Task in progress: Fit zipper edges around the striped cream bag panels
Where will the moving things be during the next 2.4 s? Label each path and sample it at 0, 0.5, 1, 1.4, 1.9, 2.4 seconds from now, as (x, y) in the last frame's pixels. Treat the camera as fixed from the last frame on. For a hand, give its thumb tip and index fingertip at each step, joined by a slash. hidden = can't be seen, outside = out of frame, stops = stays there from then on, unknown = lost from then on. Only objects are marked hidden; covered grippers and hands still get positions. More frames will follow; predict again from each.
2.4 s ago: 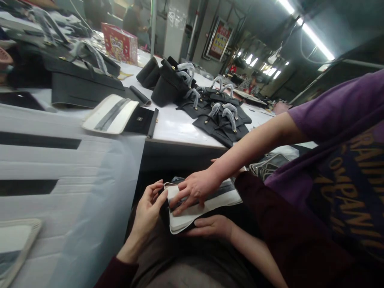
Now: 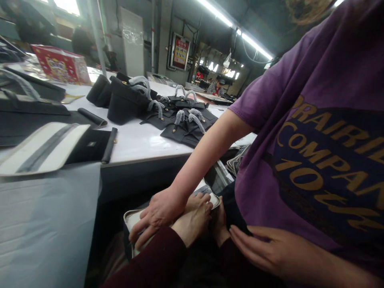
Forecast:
left hand: (210, 217)/(210, 214) (209, 212)/(211, 211) (206, 207)/(211, 207) (207, 204)/(212, 205) (207, 209)/(209, 203) (203, 207)/(208, 205)

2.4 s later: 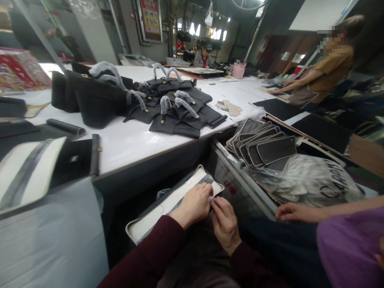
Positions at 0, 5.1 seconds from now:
bag with striped cream panel: (174, 208) (190, 195)
left hand: (207, 201)/(212, 198) (232, 169)/(219, 180)

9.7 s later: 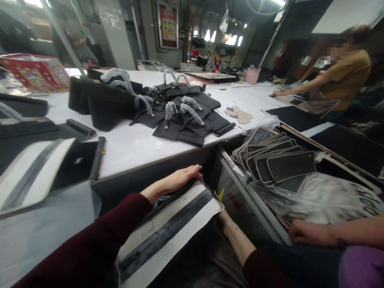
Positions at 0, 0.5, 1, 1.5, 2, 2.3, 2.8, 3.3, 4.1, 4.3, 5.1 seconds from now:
bag with striped cream panel: (168, 236) (183, 214) (186, 213) (186, 211) (188, 211) (188, 213) (190, 213) (190, 211) (190, 210) (190, 210) (186, 205)
yellow notched scraper: hidden hidden hidden (237, 209) (241, 218) (246, 221) (234, 215) (231, 211) (225, 210) (224, 209) (213, 212)
left hand: (198, 166)/(203, 170) (231, 178)/(226, 202) (230, 196)/(229, 208) (213, 202)/(230, 209) (217, 206)/(228, 206) (220, 207)/(226, 206) (221, 207)/(224, 194) (220, 207)/(227, 191) (216, 206)/(224, 201) (216, 205)/(219, 203) (215, 175)/(217, 179)

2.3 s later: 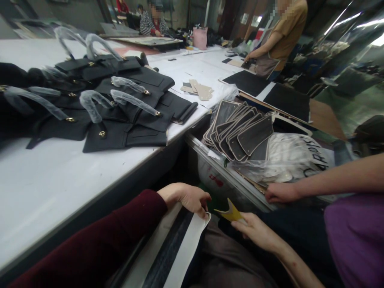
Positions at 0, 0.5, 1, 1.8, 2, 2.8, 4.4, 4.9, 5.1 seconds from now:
bag with striped cream panel: (171, 250) (173, 247) (174, 246) (173, 243) (172, 245) (163, 248) (167, 245) (168, 240) (169, 241)
yellow notched scraper: (235, 216) (223, 222) (219, 221) (214, 223) (214, 223) (201, 233) (158, 188) (172, 183) (177, 180)
left hand: (207, 223)/(212, 210) (208, 221)/(207, 195) (207, 220)/(209, 190) (203, 221)/(209, 206) (202, 220)/(204, 211) (190, 186)/(195, 184) (168, 193)/(177, 192) (168, 196)/(178, 193) (170, 199)/(177, 195)
right hand: (231, 221)/(228, 221) (218, 218)/(225, 225) (214, 216)/(224, 224) (207, 217)/(218, 231) (206, 216)/(217, 232) (195, 218)/(203, 251) (159, 194)/(162, 201) unknown

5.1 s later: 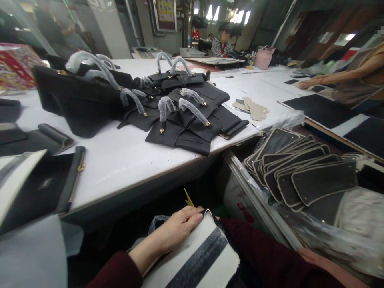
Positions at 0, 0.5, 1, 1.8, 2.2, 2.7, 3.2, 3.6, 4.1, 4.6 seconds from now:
bag with striped cream panel: (192, 262) (184, 274) (186, 272) (186, 277) (187, 278) (188, 277) (188, 273) outside outside outside
yellow notched scraper: (212, 198) (227, 198) (216, 205) (215, 203) (216, 204) (217, 205) (220, 211) (222, 224) (217, 205) (220, 208)
left hand: (204, 217)/(209, 214) (203, 219)/(203, 222) (201, 218)/(193, 191) (201, 219)/(205, 211) (203, 220)/(204, 217) (204, 221)/(202, 220) (204, 221)/(203, 221) (204, 219)/(207, 222) (201, 217)/(196, 223) (202, 217)/(203, 220)

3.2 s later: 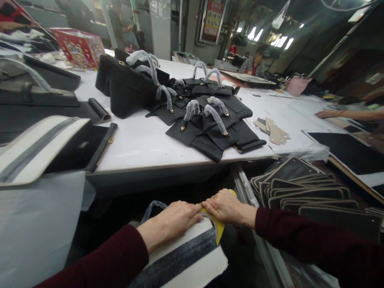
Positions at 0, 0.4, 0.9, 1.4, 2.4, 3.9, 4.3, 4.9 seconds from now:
bag with striped cream panel: (177, 258) (162, 273) (161, 267) (163, 265) (158, 271) hidden outside outside
yellow notched scraper: (218, 214) (217, 227) (217, 208) (220, 211) (217, 214) (170, 222) (141, 236) (103, 246)
right hand: (203, 204)/(211, 210) (206, 211)/(212, 220) (211, 193)/(215, 214) (218, 190)/(206, 207) (208, 216)/(203, 211) (155, 225)/(171, 219) (120, 232)/(139, 230) (68, 253)/(99, 245)

